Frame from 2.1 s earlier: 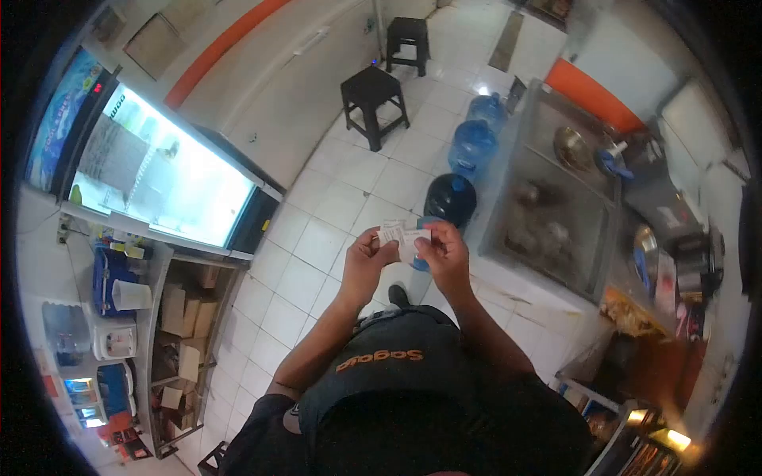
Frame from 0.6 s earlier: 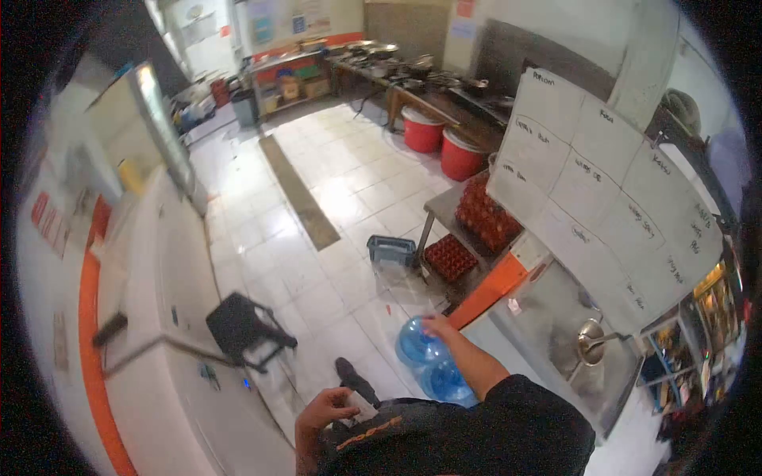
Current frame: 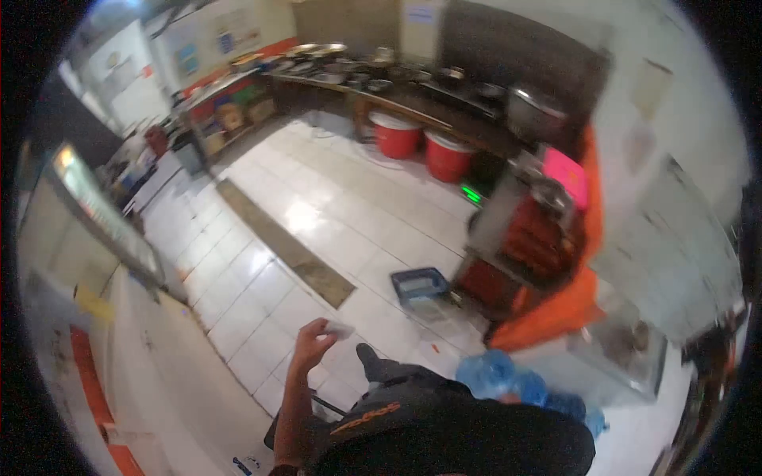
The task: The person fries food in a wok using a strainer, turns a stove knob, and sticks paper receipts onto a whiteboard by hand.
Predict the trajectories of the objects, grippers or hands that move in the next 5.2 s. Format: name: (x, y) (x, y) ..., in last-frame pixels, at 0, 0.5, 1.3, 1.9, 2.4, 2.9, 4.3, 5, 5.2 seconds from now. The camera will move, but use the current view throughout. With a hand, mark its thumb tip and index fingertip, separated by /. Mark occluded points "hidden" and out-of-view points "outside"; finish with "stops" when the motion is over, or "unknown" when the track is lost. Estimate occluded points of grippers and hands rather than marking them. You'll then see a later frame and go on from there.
white paper receipts: (338, 330) (262, 211) (232, 149) (241, 112) (247, 91) hidden (251, 92) stops
long-handled metal mesh strainer: hidden (301, 67) (301, 67) (301, 67) (301, 67) (301, 67) (336, 42) (327, 49) (323, 49)
left hand: (335, 335)/(333, 331) (251, 357)/(252, 362) (235, 148)/(233, 151) (239, 149)/(236, 153) (247, 91)/(246, 92) (244, 104)/(242, 106) (252, 91)/(251, 92) stops
right hand: (488, 385)/(488, 386) (376, 241)/(376, 242) (342, 171)/(342, 176) (299, 111)/(300, 113) (294, 88)/(295, 89) (289, 65)/(290, 71) (316, 43)/(317, 44) stops

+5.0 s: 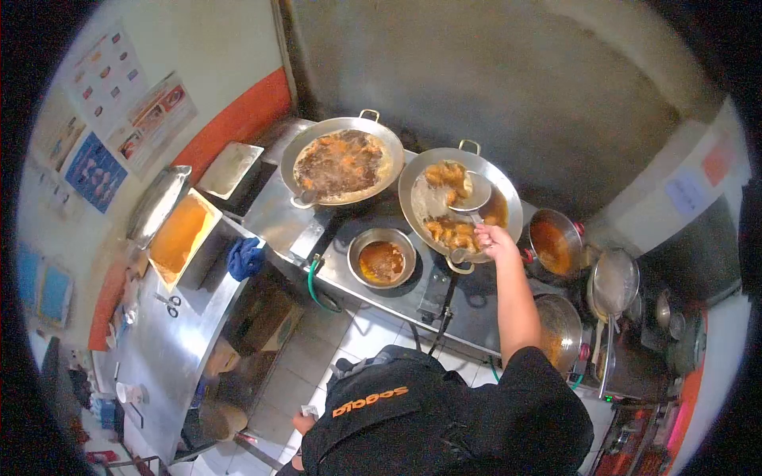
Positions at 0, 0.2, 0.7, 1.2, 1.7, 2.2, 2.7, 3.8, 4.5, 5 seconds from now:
white paper receipts: (308, 412) (309, 414) (299, 396) (301, 399) (298, 383) (298, 386) (301, 390) (297, 387) (301, 394) (302, 395)
long-handled metal mesh strainer: (469, 192) (458, 193) (456, 201) (451, 203) (519, 210) (508, 214) (510, 206) (475, 219) (463, 205) (444, 212)
left hand: (310, 413)/(305, 413) (309, 416)/(305, 415) (299, 400)/(294, 398) (302, 403)/(297, 401) (299, 387)/(293, 384) (298, 390)/(293, 387) (303, 393)/(298, 390) (299, 390)/(293, 386) (302, 399)/(297, 396) (303, 397)/(297, 396)
right hand: (481, 228)/(479, 225) (476, 229)/(474, 226) (464, 250)/(464, 244) (475, 253)/(470, 246) (522, 268)/(523, 258) (514, 272)/(516, 262) (513, 272)/(513, 261) (485, 251)/(483, 249) (495, 252)/(490, 245) (488, 249)/(484, 246)

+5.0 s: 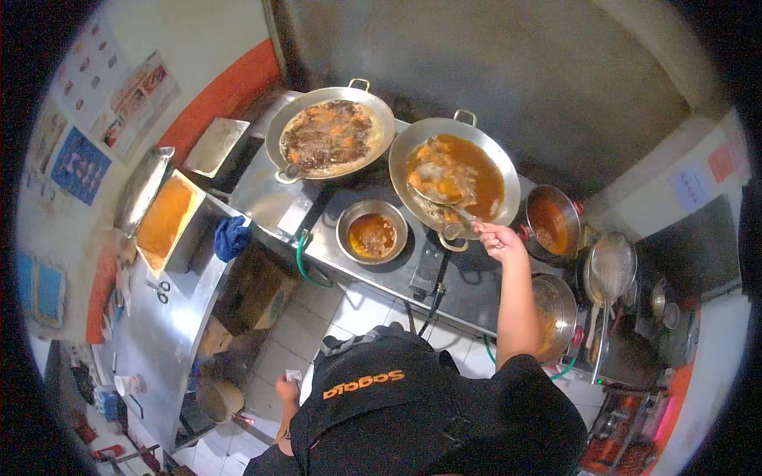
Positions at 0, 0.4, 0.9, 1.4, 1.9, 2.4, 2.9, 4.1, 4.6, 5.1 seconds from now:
white paper receipts: (293, 376) (293, 373) (285, 371) (287, 371) (288, 369) (286, 363) (285, 357) (297, 324) (296, 330) (298, 332)
long-handled metal mesh strainer: (437, 186) (441, 170) (454, 159) (459, 153) (466, 162) (474, 145) (472, 170) (566, 345) (564, 352) (586, 285)
left hand: (294, 379)/(289, 377) (294, 378)/(289, 375) (287, 375)/(281, 372) (290, 377)/(283, 374) (288, 371)/(283, 368) (285, 365)/(280, 363) (284, 362)/(280, 358) (298, 329)/(292, 322) (302, 328)/(295, 319) (299, 335)/(293, 329)
right hand: (483, 228)/(478, 224) (467, 213)/(465, 211) (470, 207)/(468, 202) (476, 204)/(473, 198) (477, 218)/(477, 212) (483, 220)/(483, 211) (478, 241)/(477, 233) (530, 388)/(536, 377) (521, 394)/(530, 385) (541, 356)/(547, 346)

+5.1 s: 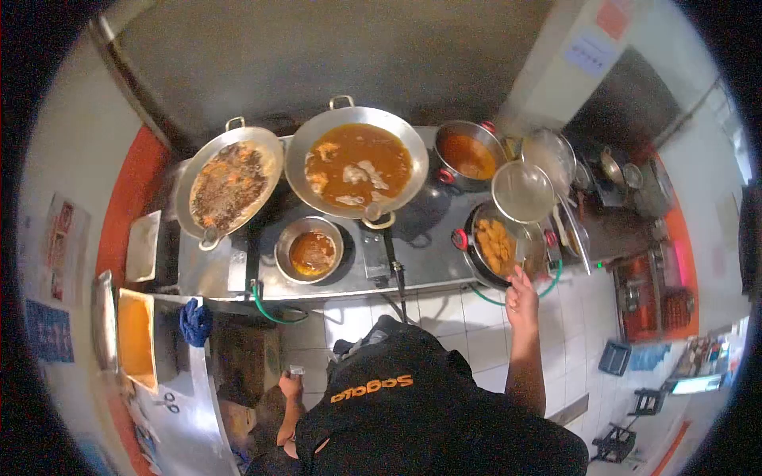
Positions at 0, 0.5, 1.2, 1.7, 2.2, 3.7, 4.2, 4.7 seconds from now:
white paper receipts: (296, 372) (304, 395) (315, 409) (305, 405) (301, 400) (297, 373) (294, 379) (302, 400)
long-handled metal mesh strainer: (523, 192) (374, 131) (336, 172) (350, 157) (364, 159) (548, 240) (504, 178) (402, 140)
left hand: (298, 375)/(291, 372) (305, 397)/(301, 396) (317, 414)/(311, 415) (306, 404)/(300, 403) (303, 403)/(297, 404) (299, 375)/(290, 369) (297, 383)/(290, 381) (305, 400)/(299, 400)
right hand: (516, 279)/(518, 266) (406, 194)/(402, 184) (382, 211)/(378, 205) (394, 216)/(389, 208) (403, 219)/(399, 210) (528, 323)/(532, 312) (501, 266)/(501, 255) (420, 199)/(417, 194)

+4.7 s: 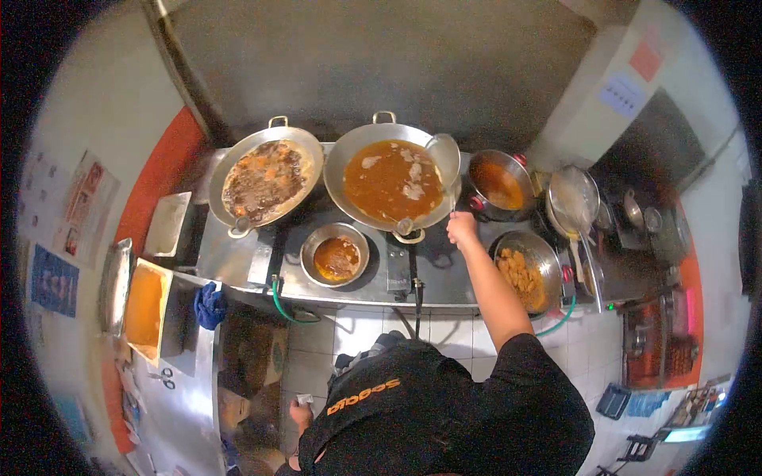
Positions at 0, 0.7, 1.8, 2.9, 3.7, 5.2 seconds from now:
white paper receipts: (304, 399) (310, 406) (305, 406) (305, 409) hidden (307, 372)
long-handled metal mesh strainer: (442, 162) (383, 164) (394, 167) (400, 168) (405, 174) (556, 280)
left hand: (306, 400)/(300, 399) (312, 410)/(306, 408) (306, 408)/(300, 407) (306, 413)/(300, 413) (307, 403)/(301, 403) (312, 373)/(307, 368)
right hand: (452, 220)/(449, 215) (413, 196)/(410, 194) (429, 214)/(426, 211) (414, 219)/(414, 214) (422, 233)/(419, 227) (511, 347)/(518, 338)

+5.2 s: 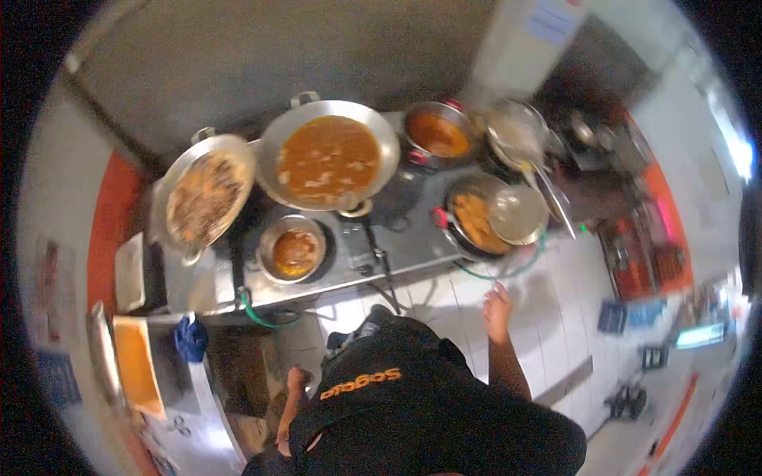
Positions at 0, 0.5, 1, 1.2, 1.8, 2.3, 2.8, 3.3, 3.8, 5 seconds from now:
white paper receipts: (302, 372) (307, 389) (334, 416) (337, 415) (327, 419) (308, 424) (360, 390) hidden hidden hidden
long-handled metal mesh strainer: (518, 215) (386, 126) (273, 213) (269, 244) (285, 245) stops
left hand: (307, 372)/(301, 369) (311, 389)/(299, 384) (335, 409)/(327, 409) (342, 412)/(332, 413) (334, 419)/(324, 415) (312, 424)/(302, 415) (359, 396)/(359, 390) (395, 378)/(394, 375) (396, 379)/(396, 373) (403, 372)/(403, 365)
right hand: (490, 294)/(494, 282) (412, 219)/(409, 208) (348, 283)/(339, 278) (345, 303)/(338, 297) (336, 298)/(335, 301) (364, 278)/(370, 271) (369, 276)/(376, 274) stops

